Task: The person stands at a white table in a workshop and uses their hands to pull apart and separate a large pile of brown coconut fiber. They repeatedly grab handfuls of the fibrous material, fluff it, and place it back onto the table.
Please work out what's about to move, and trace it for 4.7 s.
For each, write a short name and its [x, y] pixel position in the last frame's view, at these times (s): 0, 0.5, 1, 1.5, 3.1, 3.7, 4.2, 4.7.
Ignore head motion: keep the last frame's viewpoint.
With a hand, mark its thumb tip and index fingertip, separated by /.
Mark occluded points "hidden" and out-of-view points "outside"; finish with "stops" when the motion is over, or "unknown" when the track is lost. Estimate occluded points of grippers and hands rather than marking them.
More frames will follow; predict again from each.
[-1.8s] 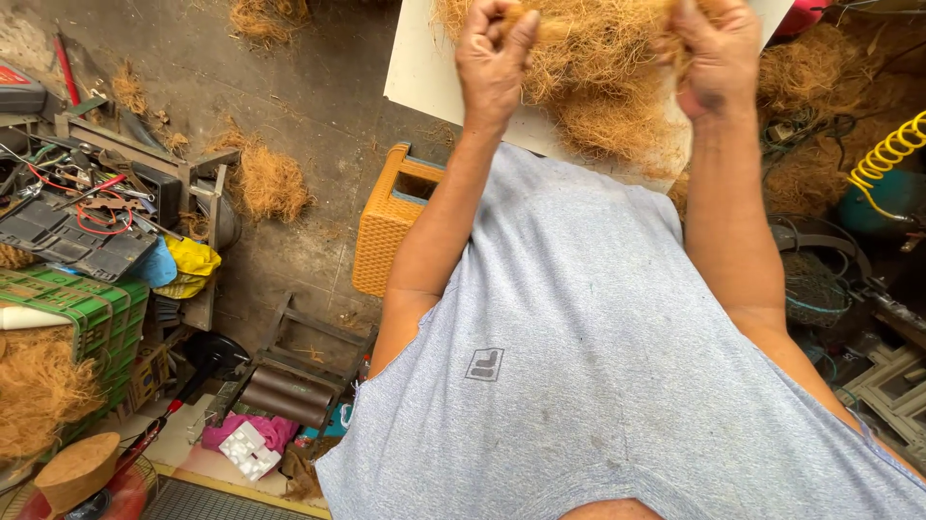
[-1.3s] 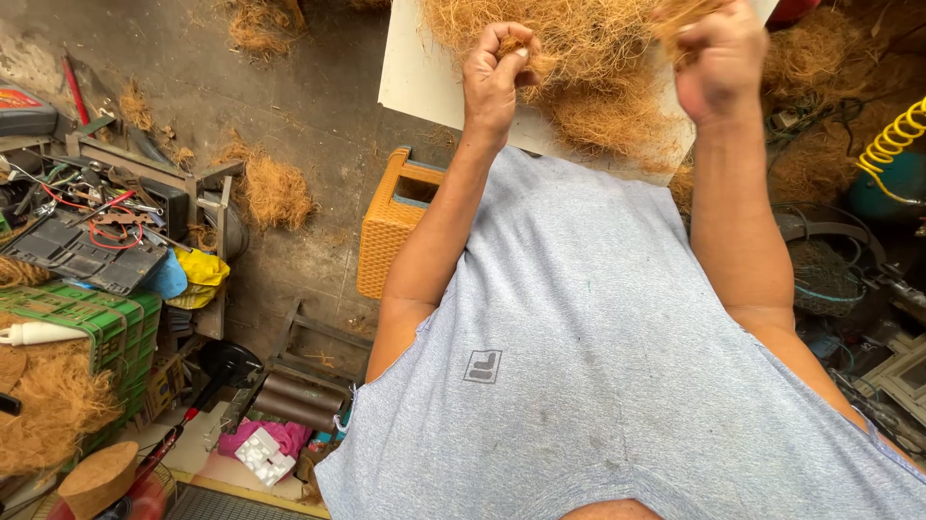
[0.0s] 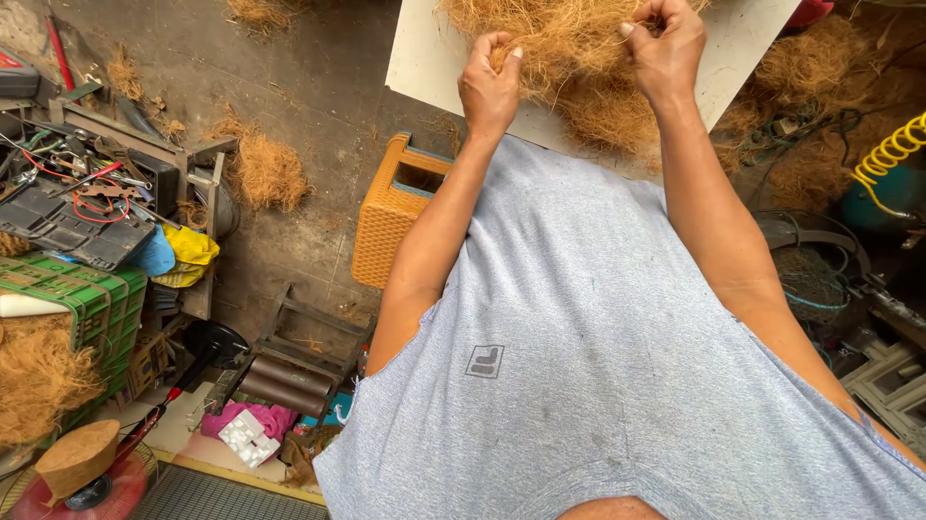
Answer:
left hand: [513, 51]/[506, 44] [560, 92]/[549, 70] [554, 72]/[567, 65] [545, 58]/[532, 47] [540, 33]/[534, 15] [506, 74]/[498, 58] [545, 65]/[538, 54] [550, 76]/[531, 32]
right hand: [628, 25]/[637, 21] [608, 43]/[621, 42] [592, 11]/[590, 14] [570, 30]/[560, 26] outside [780, 93]/[764, 75] [557, 79]/[562, 80] [564, 66]/[571, 70]

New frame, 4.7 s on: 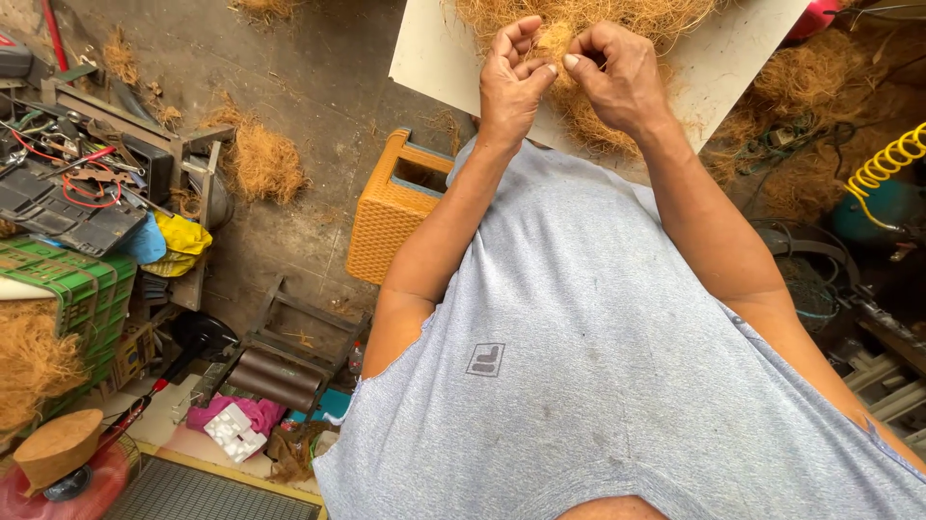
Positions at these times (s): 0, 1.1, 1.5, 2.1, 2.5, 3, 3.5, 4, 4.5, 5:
left hand: [554, 68]/[537, 22] [558, 59]/[528, 14] [561, 45]/[532, 11] [560, 56]/[523, 3] [559, 52]/[521, 2] [564, 52]/[532, 3] [553, 59]/[542, 19] [568, 36]/[569, 40] [576, 25]/[580, 31] [492, 10]/[496, 10]
right hand: [569, 58]/[576, 62] [576, 49]/[579, 54] [587, 33]/[586, 48] [594, 22]/[600, 42] [568, 46]/[579, 62] [576, 35]/[581, 52] [635, 1]/[629, 20] outside/[627, 12] outside/[622, 21] [636, 19]/[644, 34]

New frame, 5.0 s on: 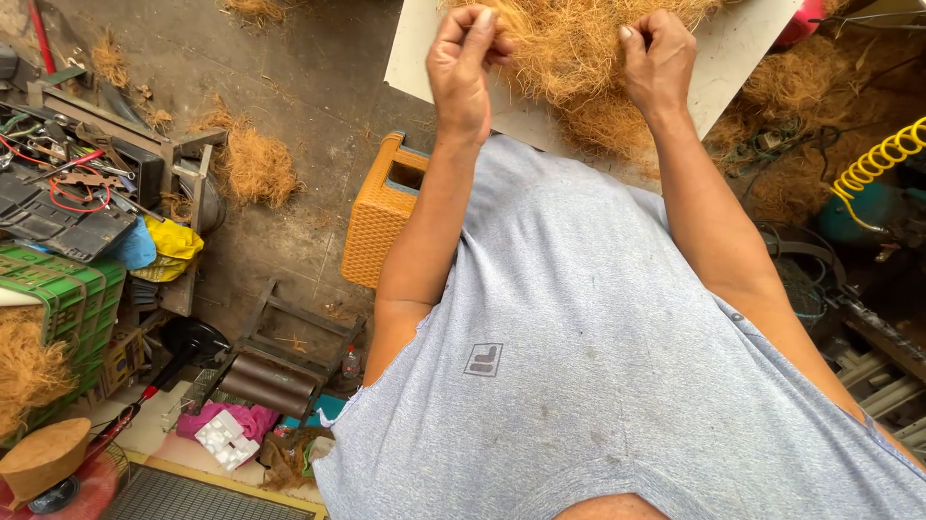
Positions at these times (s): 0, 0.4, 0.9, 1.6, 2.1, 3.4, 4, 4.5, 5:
large pile of coconut fiber: [570, 38] [571, 34] [580, 19] [582, 18] [587, 21] [589, 29] [583, 32] [576, 21] [573, 32]
left hand: [488, 18]/[493, 18] [440, 27]/[441, 30] [570, 39]/[576, 47] [594, 33]/[592, 46] [589, 23]/[595, 28] [552, 10]/[553, 19] [605, 49]/[582, 17] [592, 43]/[589, 41] [552, 62]/[553, 37]
right hand: [628, 26]/[636, 41] [678, 18]/[660, 2] [595, 32]/[597, 36] [618, 29]/[622, 37] [640, 18]/[638, 32] [656, 39]/[652, 58] [661, 20]/[653, 8] [600, 65]/[604, 26] [621, 51]/[623, 43]

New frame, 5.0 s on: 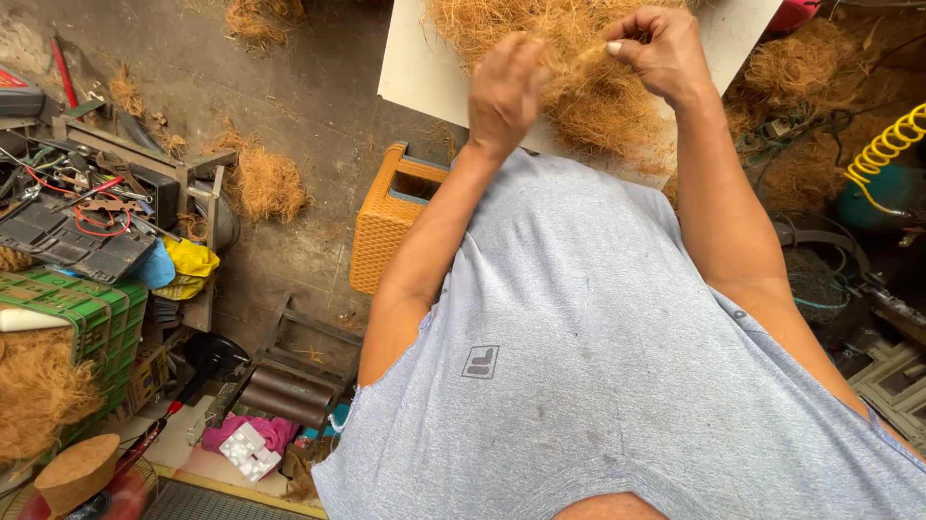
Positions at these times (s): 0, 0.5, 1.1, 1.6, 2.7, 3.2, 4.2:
large pile of coconut fiber: [556, 32] [551, 28] [559, 29] [562, 18] outside [522, 13] [542, 39]
left hand: [537, 63]/[535, 39] [497, 92]/[558, 61] [483, 52]/[444, 38] [498, 53]/[464, 40] [455, 36]/outside [433, 22]/outside [557, 158]/[582, 120]
right hand: [605, 48]/[607, 40] [639, 39]/[632, 24] [523, 97]/[526, 35] [504, 61]/[508, 4] [439, 10]/outside [641, 1]/outside [602, 149]/[616, 91]

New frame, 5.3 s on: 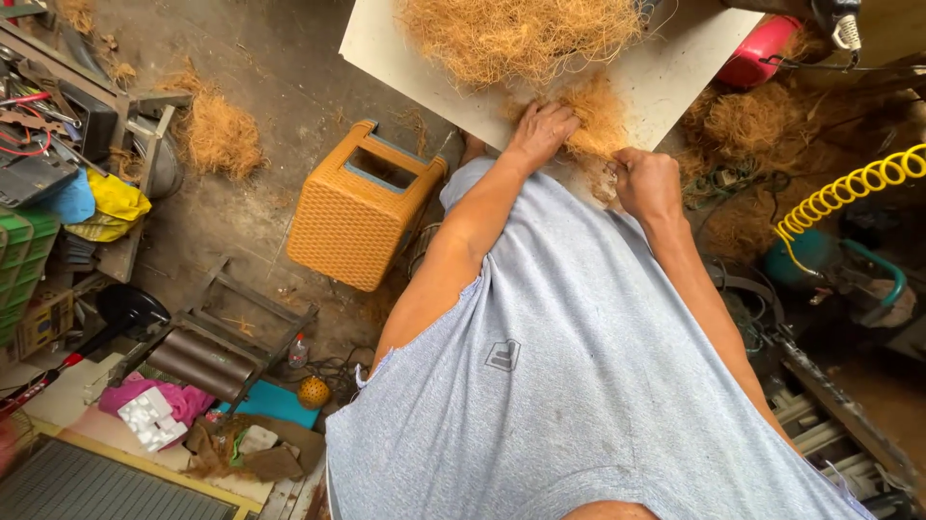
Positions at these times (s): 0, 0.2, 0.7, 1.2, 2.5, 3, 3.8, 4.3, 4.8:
large pile of coconut fiber: [518, 29] [518, 29] [518, 29] [519, 39] [516, 43] [508, 59] stops
small clump of coconut fiber: [586, 118] [579, 119] [586, 118] [586, 118] [586, 118] [573, 114] [591, 121] [596, 134] [595, 143]
left hand: [561, 132]/[570, 126] [549, 130]/[568, 114] [567, 133]/[550, 109] [544, 70]/[535, 69] [545, 63]/[516, 71] [483, 61]/[476, 56] [572, 151]/[580, 132] [551, 144]/[578, 135] [560, 148]/[575, 140]
right hand: [617, 163]/[611, 154] [663, 174]/[651, 155] [713, 92]/[705, 90] [605, 47]/[618, 49] [620, 59]/[624, 55] [604, 151]/[600, 103] [579, 160]/[590, 122] [613, 165]/[600, 166] [624, 163]/[616, 171]

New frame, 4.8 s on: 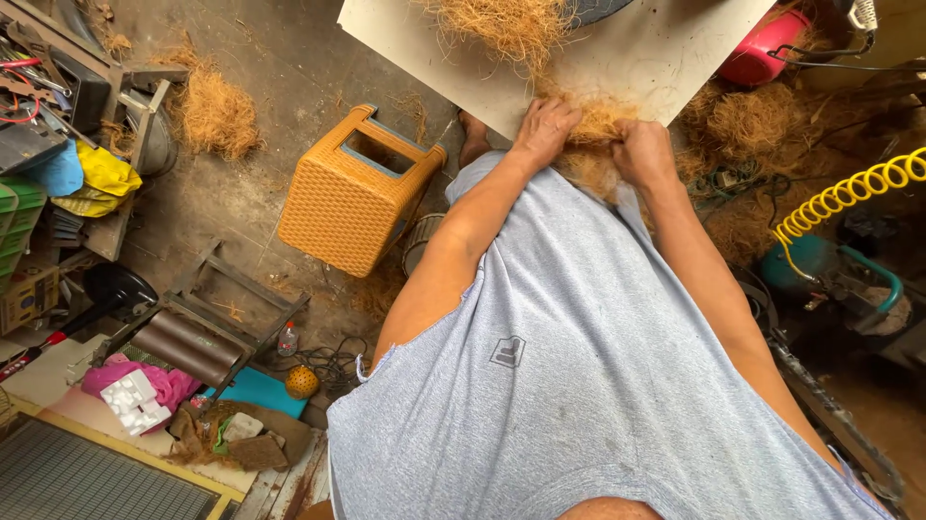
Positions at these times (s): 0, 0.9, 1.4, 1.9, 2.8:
small clump of coconut fiber: [593, 120] [594, 127] [603, 163] stops
handful of coconut fiber: hidden [695, 57] [640, 78] [585, 90] [583, 101]
left hand: [558, 130]/[574, 122] [556, 151]/[561, 94] [554, 101]/[516, 53] [586, 90]/[561, 71] [576, 92]/[577, 73]
right hand: [622, 145]/[614, 153] [723, 63]/[738, 54] [660, 90]/[672, 80] [626, 88]/[633, 89] [621, 105]/[636, 109]

